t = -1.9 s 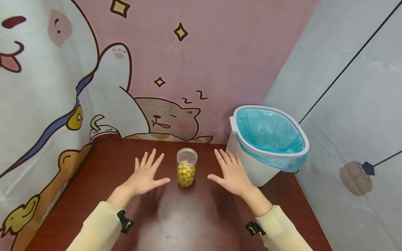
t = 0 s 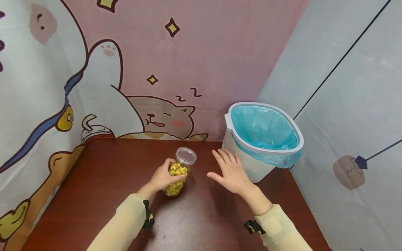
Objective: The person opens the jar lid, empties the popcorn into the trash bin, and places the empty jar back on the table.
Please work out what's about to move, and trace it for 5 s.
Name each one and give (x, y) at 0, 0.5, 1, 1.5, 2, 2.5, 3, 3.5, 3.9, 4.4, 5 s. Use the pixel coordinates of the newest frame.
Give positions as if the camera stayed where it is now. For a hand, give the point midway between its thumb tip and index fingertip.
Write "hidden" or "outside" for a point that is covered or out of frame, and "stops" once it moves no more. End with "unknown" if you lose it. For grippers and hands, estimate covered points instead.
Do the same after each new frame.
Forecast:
round clear jar lid: (186, 155) (187, 160) (194, 166) (197, 167) (198, 168) (199, 169) (200, 168) (200, 170) stops
yellow popcorn: (176, 179) (168, 180) (169, 181) (172, 180) (172, 183) stops
left hand: (183, 170) (181, 171) (185, 175) (188, 176) (189, 178) (190, 178) (193, 176) (191, 177) stops

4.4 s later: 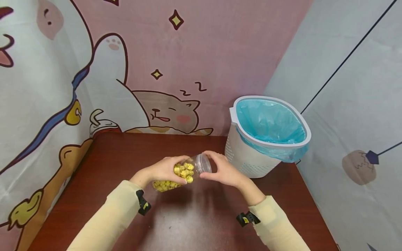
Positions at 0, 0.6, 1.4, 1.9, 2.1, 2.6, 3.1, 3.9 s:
clear plastic jar: (181, 173) (180, 173) (178, 173) (176, 169) (173, 168) (173, 167) (173, 165) hidden
round clear jar lid: (203, 165) (202, 166) (201, 166) (209, 162) (209, 165) (209, 172) (209, 182) (211, 183)
yellow popcorn: (176, 176) (175, 177) (173, 177) (170, 173) (168, 172) (167, 171) (166, 169) hidden
left hand: (195, 172) (193, 173) (192, 172) (188, 168) (184, 165) (183, 164) (182, 163) unknown
right hand: (205, 165) (203, 167) (203, 167) (209, 163) (210, 166) (210, 173) (212, 182) (213, 185)

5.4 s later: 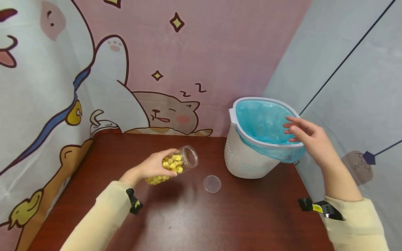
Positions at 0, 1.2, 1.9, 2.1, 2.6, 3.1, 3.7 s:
clear plastic jar: (172, 165) (168, 166) (170, 154) (175, 145) (191, 125) (207, 114) hidden
yellow popcorn: (166, 169) (163, 169) (165, 157) (170, 148) (184, 129) (200, 119) hidden
left hand: (182, 162) (179, 163) (182, 151) (186, 141) (204, 121) (223, 110) unknown
right hand: (290, 123) (312, 123) (307, 125) stops

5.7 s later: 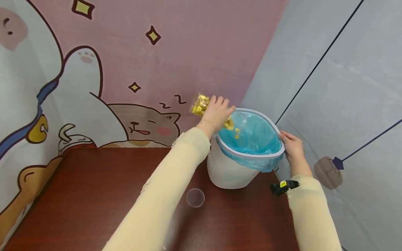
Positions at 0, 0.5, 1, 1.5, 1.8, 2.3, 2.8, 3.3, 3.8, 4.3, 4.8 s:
clear plastic jar: (217, 115) (217, 111) (219, 110) (218, 109) (220, 109) (221, 109) (220, 109) (215, 107) (222, 110) (211, 108) (191, 111)
yellow popcorn: (215, 114) (230, 125) (233, 129) (229, 130) (228, 128) (229, 132) hidden hidden hidden hidden hidden
left hand: (234, 114) (236, 113) (236, 115) (237, 114) (239, 115) (240, 115) (238, 114) (234, 112) (238, 114) (224, 105) (198, 107)

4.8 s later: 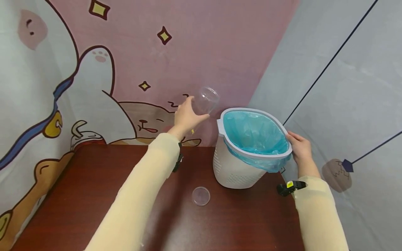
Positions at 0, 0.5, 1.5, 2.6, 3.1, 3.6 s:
clear plastic jar: (199, 110) (184, 132) (194, 109) (242, 108) (208, 100) (175, 144)
left hand: (206, 106) (190, 127) (205, 110) (254, 114) (219, 100) (180, 139)

